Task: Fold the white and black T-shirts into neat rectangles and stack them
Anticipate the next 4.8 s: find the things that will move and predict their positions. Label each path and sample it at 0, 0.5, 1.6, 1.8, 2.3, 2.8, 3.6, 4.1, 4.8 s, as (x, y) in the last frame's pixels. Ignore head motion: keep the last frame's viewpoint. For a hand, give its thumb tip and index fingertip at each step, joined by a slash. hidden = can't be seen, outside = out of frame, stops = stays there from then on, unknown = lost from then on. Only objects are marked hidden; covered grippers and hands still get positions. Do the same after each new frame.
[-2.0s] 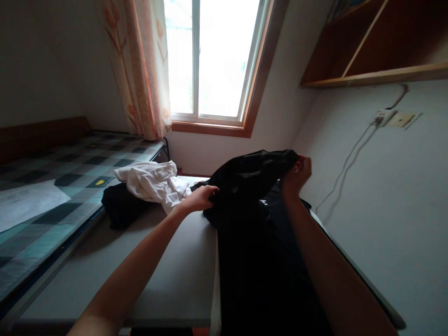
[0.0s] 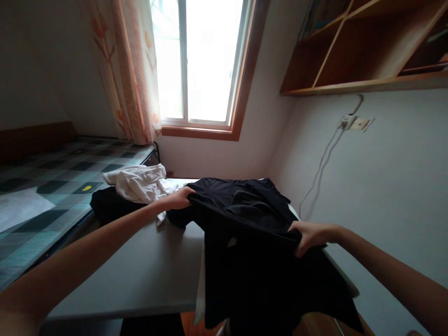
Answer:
black Nike T-shirt: (245, 233) (245, 230) (272, 238) (260, 247) (255, 243) (252, 224) (244, 229) (250, 233) (251, 235)
left hand: (192, 205)/(193, 206) (191, 202)/(190, 192) (190, 146)/(194, 141) (203, 181)/(202, 177) (214, 192)/(208, 192) (208, 161)/(214, 160) (199, 184)/(198, 182) (196, 180)/(197, 177) (209, 190)/(208, 185)
right hand: (296, 254)/(290, 244) (300, 247)/(291, 236) (333, 160)/(329, 156) (294, 181)/(297, 179) (272, 198)/(274, 197) (288, 160)/(291, 159) (258, 186)/(259, 185) (280, 190)/(280, 192) (294, 189)/(297, 188)

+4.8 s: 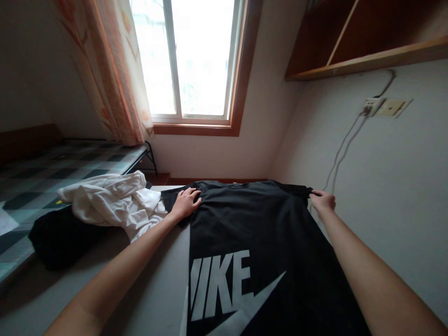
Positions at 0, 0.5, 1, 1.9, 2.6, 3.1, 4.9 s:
black Nike T-shirt: (255, 254) (258, 262) (270, 278) (271, 277) (261, 272) stops
left hand: (201, 199)/(201, 193) (196, 211)/(199, 207) (190, 264)/(200, 264) (180, 247)/(191, 240) (173, 218)/(177, 213) (176, 220)/(179, 212) (176, 221)/(179, 213)
right hand: (308, 195)/(310, 192) (291, 215)/(293, 206) (316, 255)/(327, 265) (337, 256)/(338, 256) (247, 210)/(246, 210) (243, 213)/(243, 206) unknown

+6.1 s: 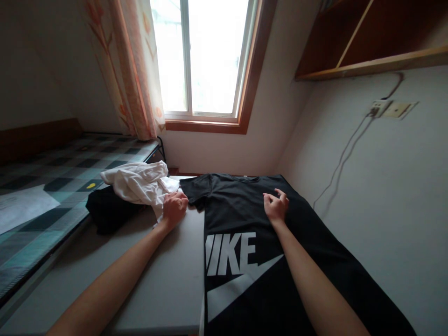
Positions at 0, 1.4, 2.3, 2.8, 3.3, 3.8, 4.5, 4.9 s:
left hand: (185, 198)/(186, 209) (182, 199)/(186, 193) (183, 201)/(190, 194) (183, 200)/(188, 200) stops
right hand: (267, 195)/(264, 195) (259, 203)/(256, 201) (271, 201)/(263, 197) (262, 200)/(258, 198) (258, 203)/(256, 198) stops

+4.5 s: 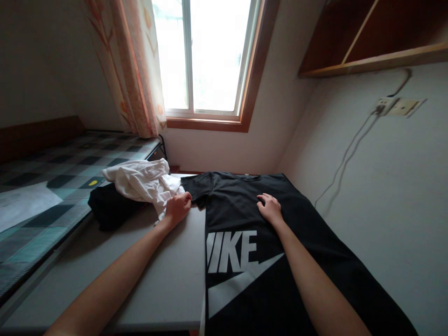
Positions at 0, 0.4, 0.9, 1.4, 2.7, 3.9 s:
white T-shirt: (143, 181) (143, 181) (148, 185) (148, 183) (177, 199) (178, 198)
left hand: (188, 200)/(190, 201) (189, 199)/(190, 201) (160, 185)/(161, 175) (160, 183)/(157, 169) (197, 204)/(190, 195) (197, 203)/(190, 197)
right hand: (259, 202)/(257, 197) (259, 202)/(257, 197) (259, 202)/(257, 197) (259, 201)/(257, 196) (249, 204)/(244, 201) (240, 206)/(235, 205)

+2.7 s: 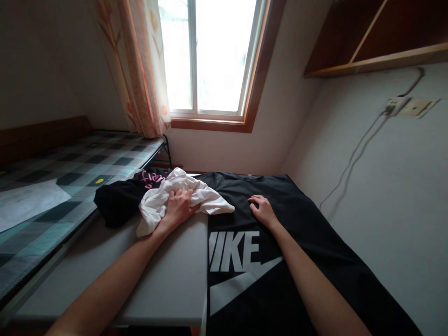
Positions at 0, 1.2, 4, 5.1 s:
white T-shirt: (181, 198) (181, 197) (239, 205) (229, 206)
left hand: (199, 204)/(193, 194) (200, 203)/(193, 196) (196, 193)/(199, 185) (224, 203)/(222, 206)
right hand: (252, 204)/(247, 201) (242, 206)/(238, 205) unknown

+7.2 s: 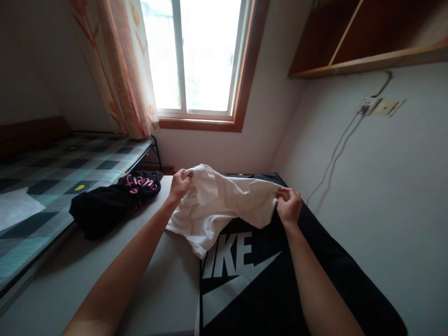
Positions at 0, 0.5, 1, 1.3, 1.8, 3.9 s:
white T-shirt: (217, 201) (217, 205) (220, 205) (218, 203) (227, 203) (299, 255)
left hand: (193, 172)/(190, 178) (196, 178)/(194, 183) (200, 211)/(198, 204) (194, 187)/(196, 187) (209, 206)/(207, 200) (225, 147)/(224, 148)
right hand: (280, 196)/(277, 191) (237, 217)/(233, 194) (275, 188)/(272, 190) (252, 204)/(253, 195) (275, 185)/(272, 186) (362, 139)/(368, 130)

